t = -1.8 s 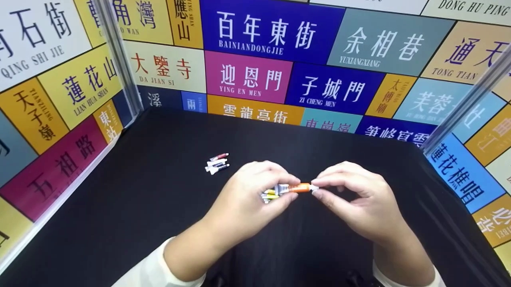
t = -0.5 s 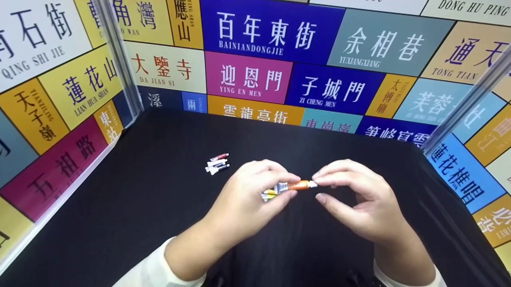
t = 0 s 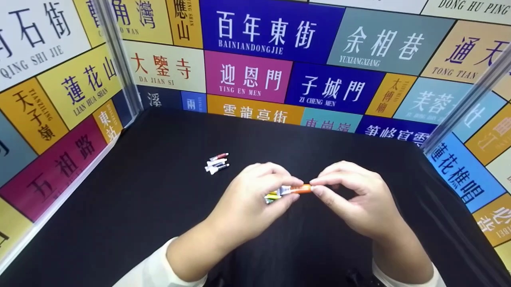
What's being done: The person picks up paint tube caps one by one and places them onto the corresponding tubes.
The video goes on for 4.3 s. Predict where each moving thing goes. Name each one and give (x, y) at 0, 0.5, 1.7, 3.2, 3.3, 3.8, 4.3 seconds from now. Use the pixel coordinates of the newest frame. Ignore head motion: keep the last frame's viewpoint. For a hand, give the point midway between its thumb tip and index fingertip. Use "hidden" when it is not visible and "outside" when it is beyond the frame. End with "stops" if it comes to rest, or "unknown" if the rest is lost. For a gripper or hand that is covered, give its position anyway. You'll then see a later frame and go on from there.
orange paint tube: (297, 190) (297, 188) (296, 185) (289, 170) (286, 170) (278, 175) (275, 181)
small white tube cap: (314, 188) (314, 187) (313, 184) (303, 169) (300, 169) (290, 175) (285, 182)
left hand: (306, 187) (305, 186) (304, 183) (291, 168) (289, 168) (282, 174) (278, 179)
right hand: (318, 185) (319, 184) (317, 182) (337, 152) (340, 149) (347, 145) (352, 157)

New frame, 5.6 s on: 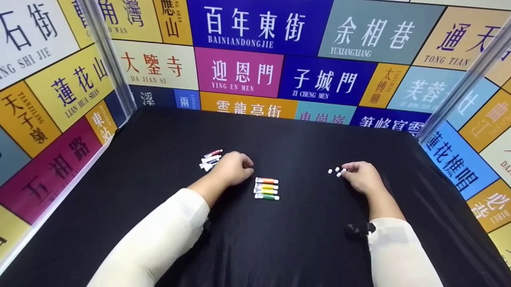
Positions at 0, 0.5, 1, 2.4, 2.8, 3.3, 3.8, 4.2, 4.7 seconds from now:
black paint tube: (210, 167) (210, 167) (210, 167) (225, 163) (235, 158) (249, 157) (259, 157) (266, 156) (273, 156)
small white tube cap: (343, 170) (346, 166) (345, 166) (344, 162) (338, 154) (329, 147) (321, 146) (317, 147) (314, 148)
left hand: (257, 165) (236, 159) (223, 161) (226, 160) (237, 155) (250, 154) (261, 154) (269, 152) (275, 153)
right hand: (346, 167) (348, 161) (349, 160) (348, 156) (341, 148) (332, 142) (323, 140) (319, 141) (318, 143)

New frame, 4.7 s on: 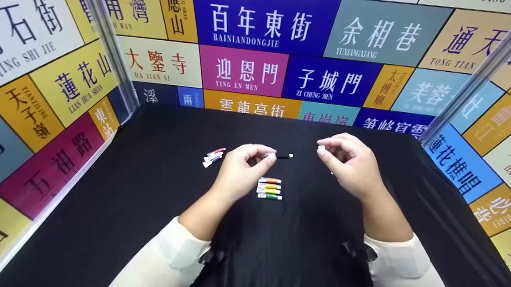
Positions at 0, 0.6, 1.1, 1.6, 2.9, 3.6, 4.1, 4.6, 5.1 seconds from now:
black paint tube: (280, 156) (286, 160) (291, 167) (293, 170) (296, 175) (296, 177) (293, 171) stops
small white tube cap: (321, 148) (325, 153) (325, 163) (318, 171) (312, 174) (312, 177) (308, 171) stops
left hand: (280, 153) (284, 158) (289, 165) (291, 167) stops
right hand: (323, 144) (327, 150) (329, 161) (322, 172) (316, 173) (320, 172) (316, 172) (314, 172) (315, 166)

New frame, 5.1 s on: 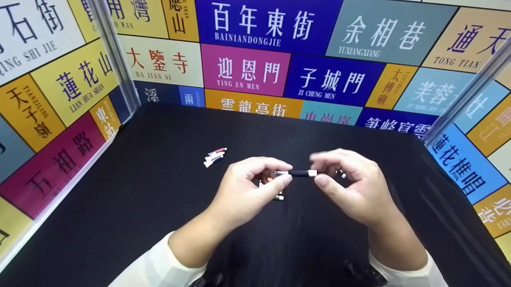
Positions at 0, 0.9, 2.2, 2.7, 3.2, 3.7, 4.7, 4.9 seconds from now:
black paint tube: (296, 173) (296, 173) (291, 161) (278, 168) (273, 175) stops
small white tube cap: (312, 173) (312, 173) (303, 159) (288, 168) (280, 175) stops
left hand: (296, 170) (296, 170) (293, 160) (281, 166) (274, 172) (274, 172) (233, 153) (228, 154)
right hand: (318, 167) (316, 171) (321, 151) (335, 146) (341, 158) (344, 168) (348, 174) (349, 173)

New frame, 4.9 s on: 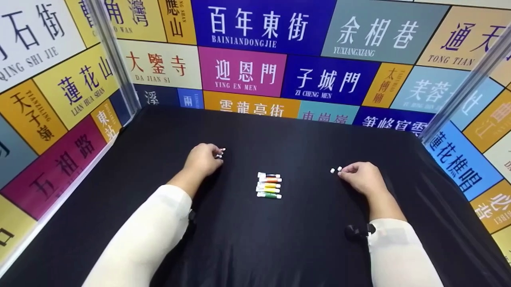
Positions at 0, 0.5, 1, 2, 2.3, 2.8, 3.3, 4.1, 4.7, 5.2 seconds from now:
blue paint tube: hidden (214, 160) (211, 161) (220, 152) (227, 151) (237, 150) (245, 150) (262, 153) (273, 159) (279, 166)
small white tube cap: (339, 174) (341, 168) (341, 164) (338, 158) (337, 153) (334, 148) (332, 144) (327, 147) (327, 154) (327, 165)
left hand: (226, 154) (219, 159) (215, 160) (228, 152) (234, 150) (244, 149) (253, 150) (270, 152) (282, 159) (290, 165)
right hand: (346, 171) (347, 165) (347, 160) (344, 154) (342, 148) (340, 143) (337, 140) (334, 144) (333, 153) (332, 161)

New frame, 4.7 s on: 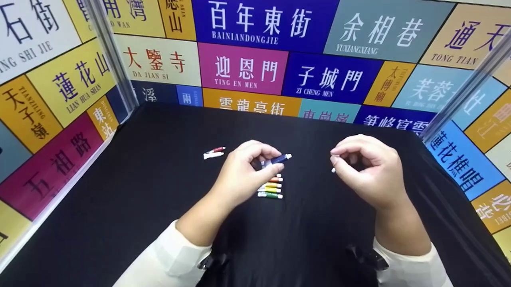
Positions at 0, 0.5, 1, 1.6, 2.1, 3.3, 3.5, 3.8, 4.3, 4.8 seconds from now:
blue paint tube: (277, 160) (285, 168) (296, 186) (302, 199) (301, 198) (303, 198) (302, 194) stops
small white tube cap: (333, 155) (335, 167) (335, 181) (333, 197) (324, 197) (322, 196) (322, 194) stops
left hand: (285, 159) (294, 166) (307, 183) (314, 197) (314, 195) (315, 195) (314, 192) stops
right hand: (339, 154) (339, 163) (341, 177) (339, 194) (330, 196) (328, 190) (330, 187) (323, 192) (322, 186) (323, 187)

